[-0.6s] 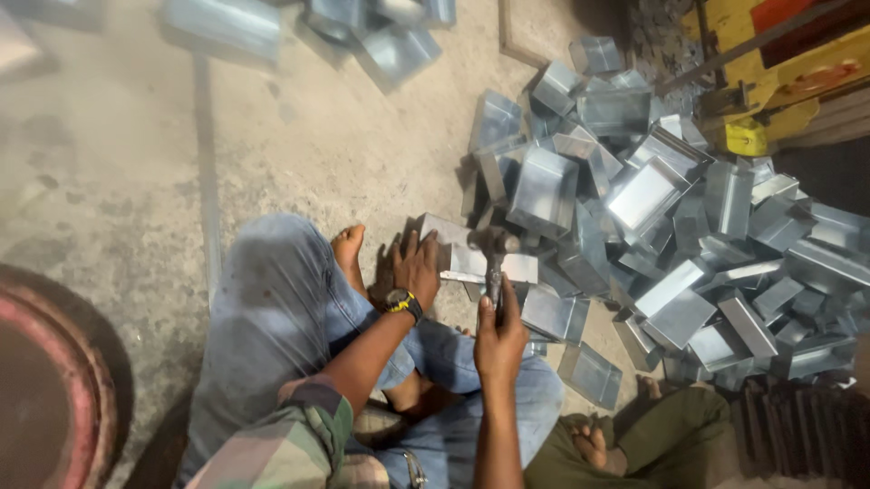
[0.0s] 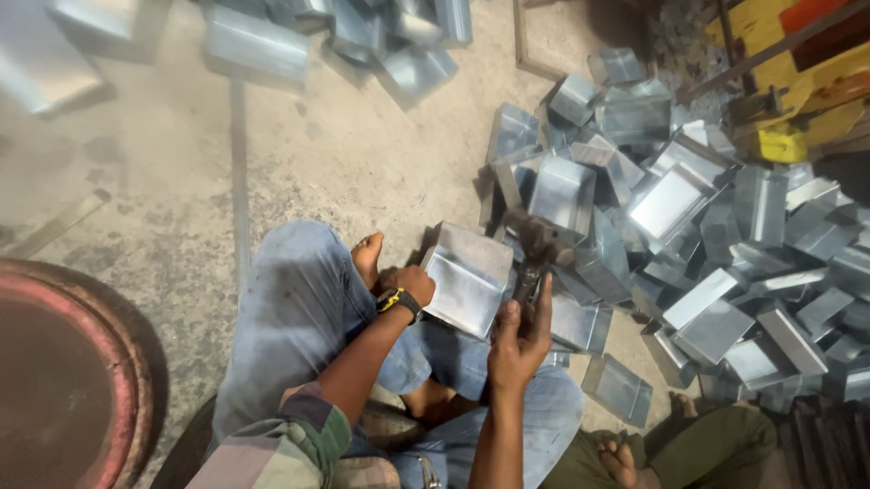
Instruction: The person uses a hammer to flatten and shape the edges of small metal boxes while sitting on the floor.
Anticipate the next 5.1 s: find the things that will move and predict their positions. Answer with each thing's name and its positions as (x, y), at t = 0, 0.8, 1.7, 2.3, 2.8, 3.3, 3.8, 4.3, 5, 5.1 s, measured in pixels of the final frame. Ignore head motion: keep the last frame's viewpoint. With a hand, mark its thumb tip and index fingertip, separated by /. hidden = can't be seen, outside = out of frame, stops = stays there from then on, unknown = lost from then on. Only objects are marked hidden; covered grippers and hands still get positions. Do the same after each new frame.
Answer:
dark metal hammer: (533, 265) (518, 263) (557, 311) (573, 338) (677, 370) (572, 303) (548, 311) (573, 303) (541, 284) (549, 291)
shallow sheet-metal box: (462, 285) (466, 280) (502, 239) (495, 270) (462, 257) (459, 253) (459, 255) (463, 253) (477, 253) (478, 257)
left hand: (428, 275)/(422, 279) (437, 275)/(431, 280) (484, 228)/(483, 207) (459, 261)/(475, 236) (472, 263)/(476, 248) (469, 256)/(473, 248) (468, 258)/(473, 246) (472, 260)/(480, 242) (467, 258)/(469, 241) (465, 261)/(466, 242)
right hand: (509, 304)/(547, 278) (491, 304)/(523, 281) (532, 338)/(562, 321) (550, 362)/(576, 348) (629, 399)/(678, 388) (555, 341)/(584, 317) (530, 341)/(556, 319) (544, 342)/(575, 320) (524, 325)/(550, 296) (529, 340)/(557, 314)

